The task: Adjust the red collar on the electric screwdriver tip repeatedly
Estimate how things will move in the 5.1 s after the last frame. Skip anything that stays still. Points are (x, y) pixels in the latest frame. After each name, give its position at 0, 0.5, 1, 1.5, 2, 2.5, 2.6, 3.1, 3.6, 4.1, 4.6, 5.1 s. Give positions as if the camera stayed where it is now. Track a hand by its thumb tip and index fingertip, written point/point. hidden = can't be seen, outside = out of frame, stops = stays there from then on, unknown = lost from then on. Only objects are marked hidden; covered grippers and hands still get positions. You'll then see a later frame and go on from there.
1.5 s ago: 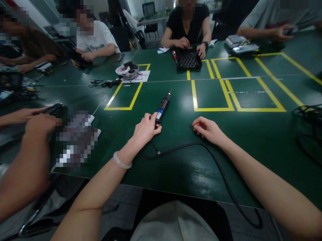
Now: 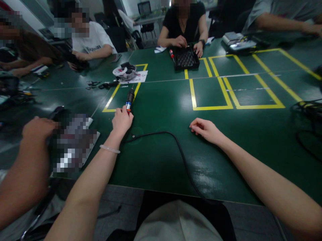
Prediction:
black and blue corded electric screwdriver: (129, 104) (160, 114) (180, 120) (180, 121) (180, 121) (181, 121) (180, 121) (178, 120) (147, 108) (125, 101) (124, 101) (142, 109)
left hand: (132, 113)/(127, 108) (162, 128)/(157, 118) (181, 138)/(178, 125) (183, 143)/(178, 125) (184, 144)/(178, 125) (186, 143)/(178, 126) (186, 142)/(178, 126) (178, 140)/(174, 124) (149, 121)/(144, 111) (128, 112)/(121, 105) (124, 108)/(120, 105) (145, 120)/(139, 114)
right hand: (191, 128)/(191, 129) (188, 129)/(188, 131) (181, 138)/(179, 137) (182, 134)/(187, 137) (182, 140)/(184, 139) (182, 142)/(186, 139) (182, 141)/(185, 139) (187, 132)/(189, 133) (191, 126)/(192, 127) stops

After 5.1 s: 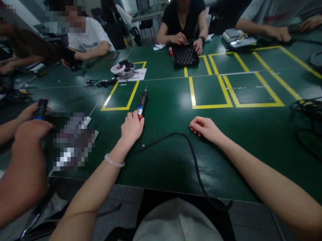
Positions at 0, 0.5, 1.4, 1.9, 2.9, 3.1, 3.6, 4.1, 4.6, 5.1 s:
black and blue corded electric screwdriver: (141, 108) (174, 117) (179, 119) (179, 120) (154, 108) (140, 102) (118, 97) (118, 97) (135, 106) (176, 118)
left hand: (144, 119)/(138, 113) (176, 133)/(171, 122) (184, 143)/(176, 123) (183, 142)/(176, 123) (157, 122)/(151, 110) (144, 113)/(136, 105) (125, 105)/(117, 100) (127, 106)/(115, 99) (140, 116)/(134, 109) (176, 134)/(175, 119)
right hand: (189, 124)/(191, 128) (182, 135)/(175, 127) (181, 139)/(182, 138) (182, 140)/(183, 139) (190, 124)/(192, 125) (191, 124)/(192, 125) (191, 124)/(192, 126) (190, 124)/(191, 126) (191, 120)/(192, 128) (182, 135)/(177, 131)

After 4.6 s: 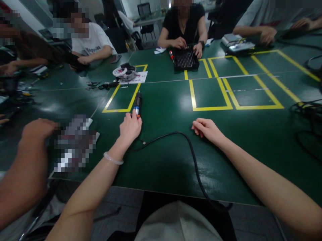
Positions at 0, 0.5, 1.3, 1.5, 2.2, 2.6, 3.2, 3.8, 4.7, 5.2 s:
black and blue corded electric screwdriver: (136, 108) (176, 120) (179, 120) (179, 120) (180, 120) (180, 120) (161, 114) (123, 102) (123, 103) (151, 111)
left hand: (141, 118)/(135, 111) (177, 135)/(176, 121) (183, 142)/(178, 122) (183, 143)/(178, 122) (184, 141)/(179, 122) (181, 140)/(178, 123) (164, 130)/(159, 115) (129, 112)/(121, 104) (125, 110)/(121, 109) (153, 122)/(148, 114)
right hand: (192, 122)/(193, 130) (183, 137)/(178, 132) (181, 137)/(184, 135) (182, 140)/(183, 137) (183, 139)/(184, 138) (183, 138)/(185, 136) (189, 128)/(191, 129) (189, 129)/(190, 130) (188, 129)/(190, 132) (188, 127)/(193, 133)

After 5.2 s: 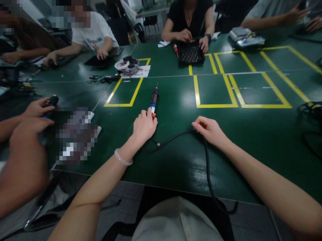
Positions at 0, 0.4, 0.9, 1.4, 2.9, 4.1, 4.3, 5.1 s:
black and blue corded electric screwdriver: (153, 106) (174, 112) (185, 115) (185, 115) (166, 109) (122, 93) (122, 94) (147, 105)
left hand: (156, 118)/(151, 109) (175, 126)/(173, 114) (187, 136)/(183, 119) (186, 136)/(183, 118) (166, 126)/(163, 111) (128, 105)/(117, 96) (127, 105)/(118, 96) (150, 117)/(145, 109)
right hand: (192, 124)/(196, 130) (188, 129)/(184, 126) (186, 129)/(190, 131) (186, 131)/(188, 129) (197, 119)/(198, 120) (196, 122)/(196, 123) stops

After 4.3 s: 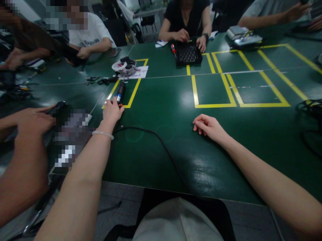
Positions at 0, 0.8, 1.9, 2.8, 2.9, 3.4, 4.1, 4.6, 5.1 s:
black and blue corded electric screwdriver: (120, 96) (145, 106) (182, 118) (182, 118) (182, 117) (182, 117) (136, 101) (119, 96) (119, 95)
left hand: (125, 107)/(116, 98) (149, 118)/(143, 110) (184, 139)/(180, 122) (185, 141)/(181, 122) (185, 141)/(180, 122) (182, 138)/(179, 121) (139, 113)/(134, 103) (123, 106)/(115, 99) (126, 107)/(115, 98)
right hand: (194, 123)/(194, 124) (194, 122)/(194, 125) (184, 131)/(188, 134) (185, 138)/(185, 137) (185, 138)/(186, 137) (189, 129)/(187, 127) (197, 121)/(195, 122) stops

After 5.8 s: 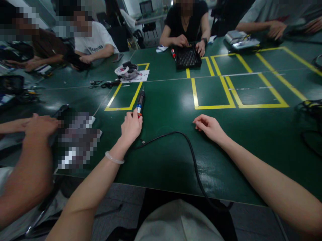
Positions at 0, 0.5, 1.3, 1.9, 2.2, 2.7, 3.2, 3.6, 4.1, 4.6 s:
black and blue corded electric screwdriver: (139, 106) (168, 114) (184, 119) (183, 118) (183, 118) (183, 118) (170, 115) (141, 104) (122, 99) (123, 98)
left hand: (142, 117)/(137, 110) (169, 130)/(166, 118) (185, 141)/(181, 123) (184, 141)/(181, 122) (184, 141)/(181, 122) (183, 138)/(180, 123) (169, 133)/(167, 118) (143, 116)/(139, 106) (126, 108)/(119, 101) (124, 105)/(120, 101)
right hand: (195, 122)/(194, 124) (189, 129)/(186, 129) (185, 131)/(188, 133) (183, 138)/(185, 136) (183, 139)/(185, 136) (184, 137)/(184, 133) (197, 121)/(197, 120) (196, 122)/(195, 122) stops

